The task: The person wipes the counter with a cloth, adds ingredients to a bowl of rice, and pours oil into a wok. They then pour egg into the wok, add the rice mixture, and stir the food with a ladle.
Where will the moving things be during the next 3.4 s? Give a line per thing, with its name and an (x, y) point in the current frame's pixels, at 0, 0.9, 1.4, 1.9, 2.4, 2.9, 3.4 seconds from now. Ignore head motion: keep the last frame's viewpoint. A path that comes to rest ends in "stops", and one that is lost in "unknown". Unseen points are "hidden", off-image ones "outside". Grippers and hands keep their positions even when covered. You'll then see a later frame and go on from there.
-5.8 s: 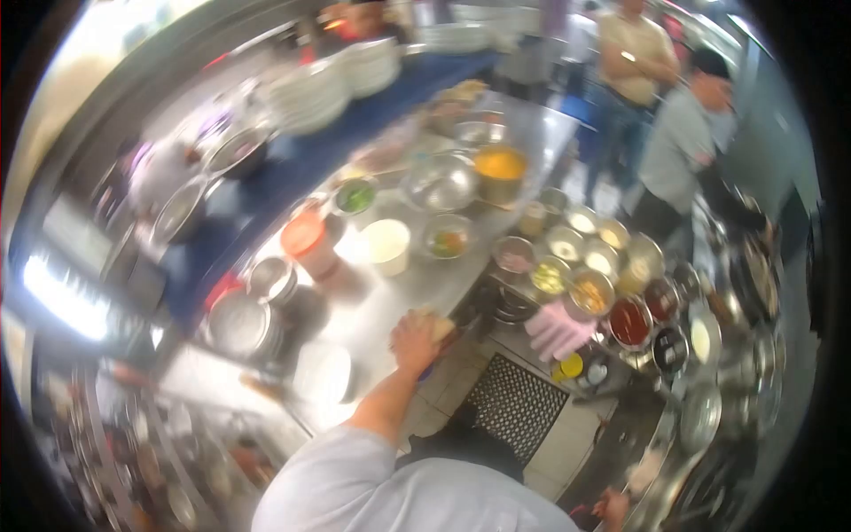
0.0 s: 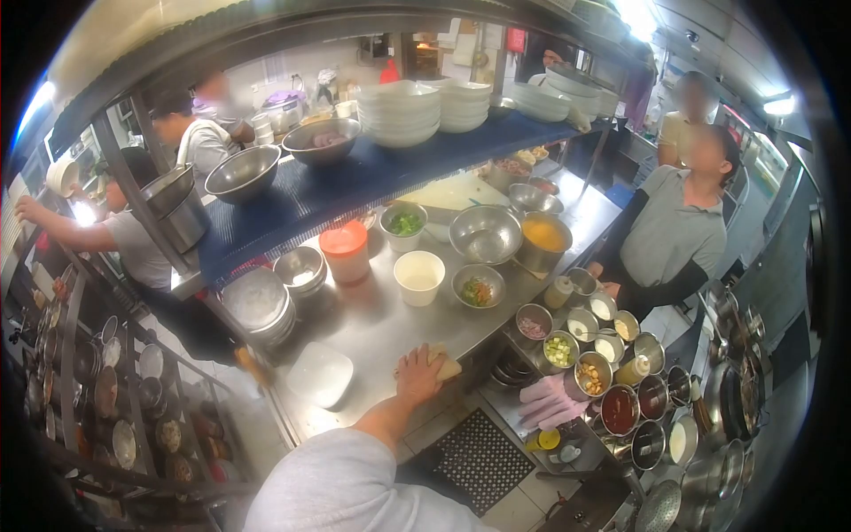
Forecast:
beige wiping cloth: hidden hidden hidden hidden (523, 527) (526, 421) (396, 489)

